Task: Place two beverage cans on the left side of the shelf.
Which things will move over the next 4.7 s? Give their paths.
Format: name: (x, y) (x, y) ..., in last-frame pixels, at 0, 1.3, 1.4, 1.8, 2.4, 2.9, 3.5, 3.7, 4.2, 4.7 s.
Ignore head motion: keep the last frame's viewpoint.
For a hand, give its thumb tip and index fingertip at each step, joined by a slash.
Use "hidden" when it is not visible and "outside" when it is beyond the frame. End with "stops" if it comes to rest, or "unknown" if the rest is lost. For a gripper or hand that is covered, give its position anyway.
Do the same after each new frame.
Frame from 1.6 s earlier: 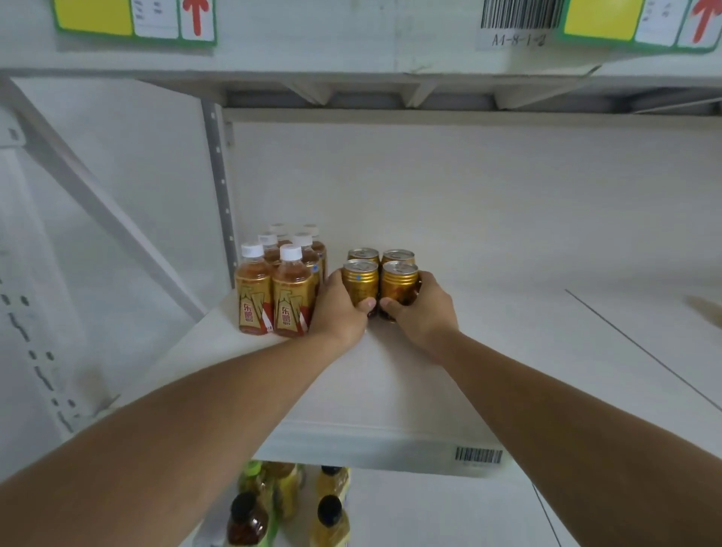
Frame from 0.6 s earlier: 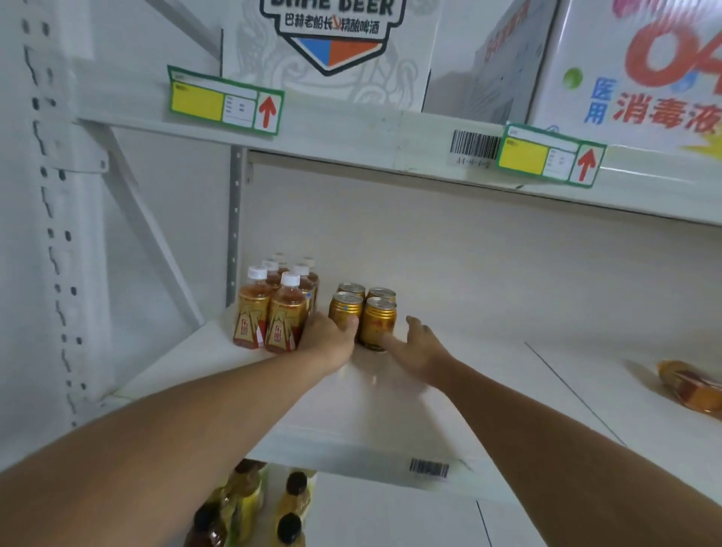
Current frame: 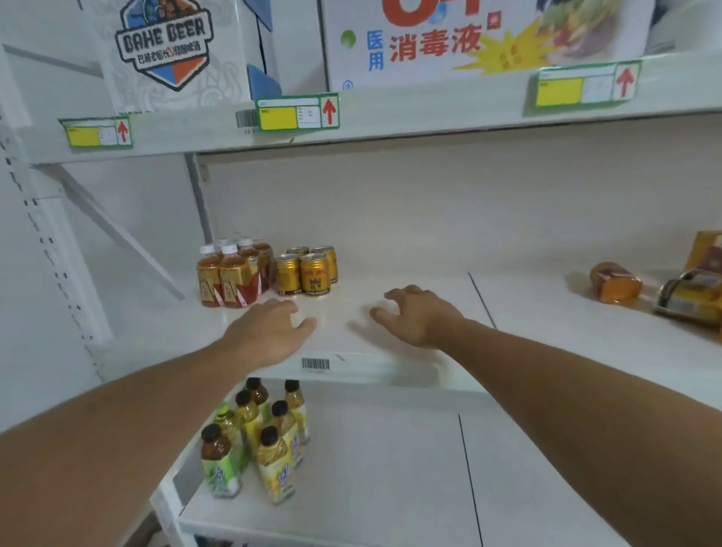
gold beverage can: (690, 301) (690, 301) (690, 301) (690, 301) (704, 305) (654, 312) (516, 314) (482, 309) (395, 298) (333, 293)
gold beverage can: (704, 279) (704, 279) (704, 279) (704, 279) (702, 277) (693, 293) (651, 312) (627, 311) (511, 312) (408, 292)
left hand: (317, 314)/(299, 304) (619, 319)/(583, 296) (649, 317)/(608, 292) (678, 310)/(647, 288) (690, 317)/(701, 282) (647, 323)/(657, 288) (512, 330)/(525, 296) (489, 330)/(483, 297) (407, 314)/(379, 308) (338, 304)/(317, 295)
right hand: (373, 308)/(388, 293) (708, 316)/(709, 312) outside outside (721, 279)/(707, 267) (700, 292)/(698, 278) (665, 326)/(642, 290) (649, 324)/(610, 295) (524, 308)/(493, 309) (398, 305)/(411, 273)

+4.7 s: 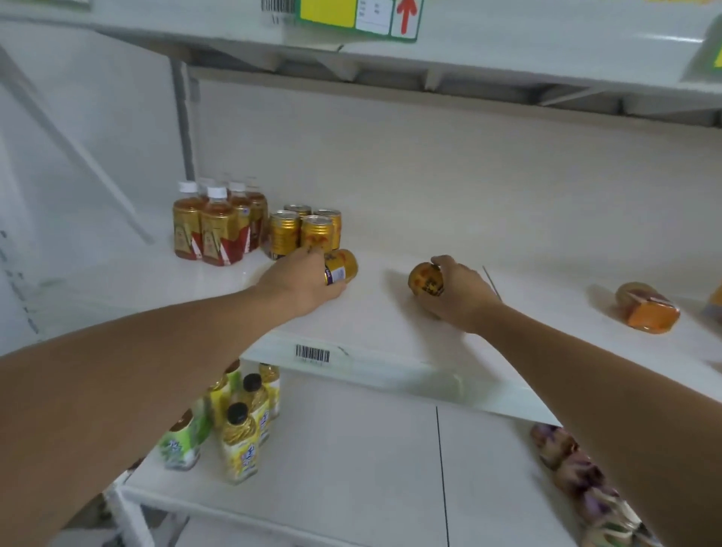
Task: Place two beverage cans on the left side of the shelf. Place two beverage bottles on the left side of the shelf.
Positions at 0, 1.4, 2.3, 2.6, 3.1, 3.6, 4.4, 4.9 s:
gold beverage can: (338, 267) (274, 248) (274, 241) (263, 244) (271, 245) (271, 245) hidden hidden
gold beverage can: (426, 281) (309, 254) stops
left hand: (345, 283)/(321, 267) (274, 257)/(259, 243) (273, 260)/(264, 243) (250, 247)/(253, 240) (296, 287)/(281, 258) (450, 334)/(406, 288) outside/(721, 341) outside/(708, 308)
right hand: (417, 296)/(435, 260) (286, 265)/(315, 239) (282, 260)/(302, 252) (290, 247)/(331, 226) (374, 288)/(400, 265) (513, 344)/(516, 308) outside outside

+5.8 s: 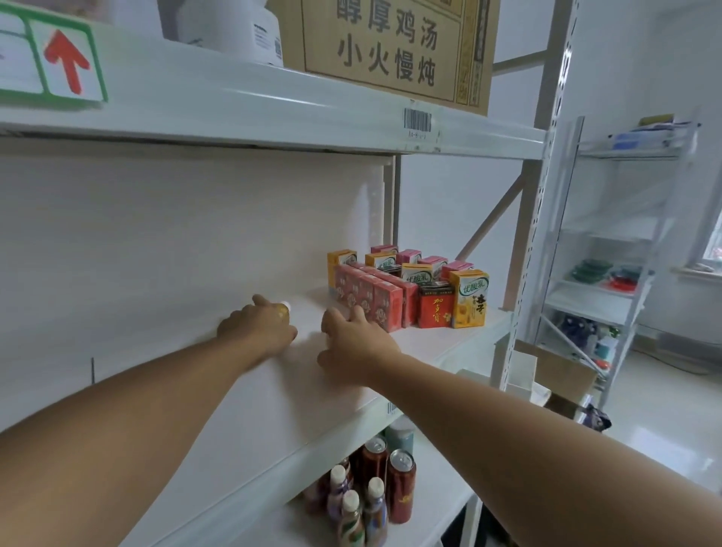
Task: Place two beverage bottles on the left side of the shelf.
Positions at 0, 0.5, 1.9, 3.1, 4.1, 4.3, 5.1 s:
amber tea bottle with white cap: (274, 315) (217, 343) hidden hidden hidden hidden hidden
amber tea bottle with white cap: (343, 357) (310, 355) hidden hidden hidden hidden hidden
left hand: (288, 331)/(269, 317) (232, 358)/(202, 351) unknown
right hand: (325, 356)/(328, 328) (300, 344)/(310, 332) unknown

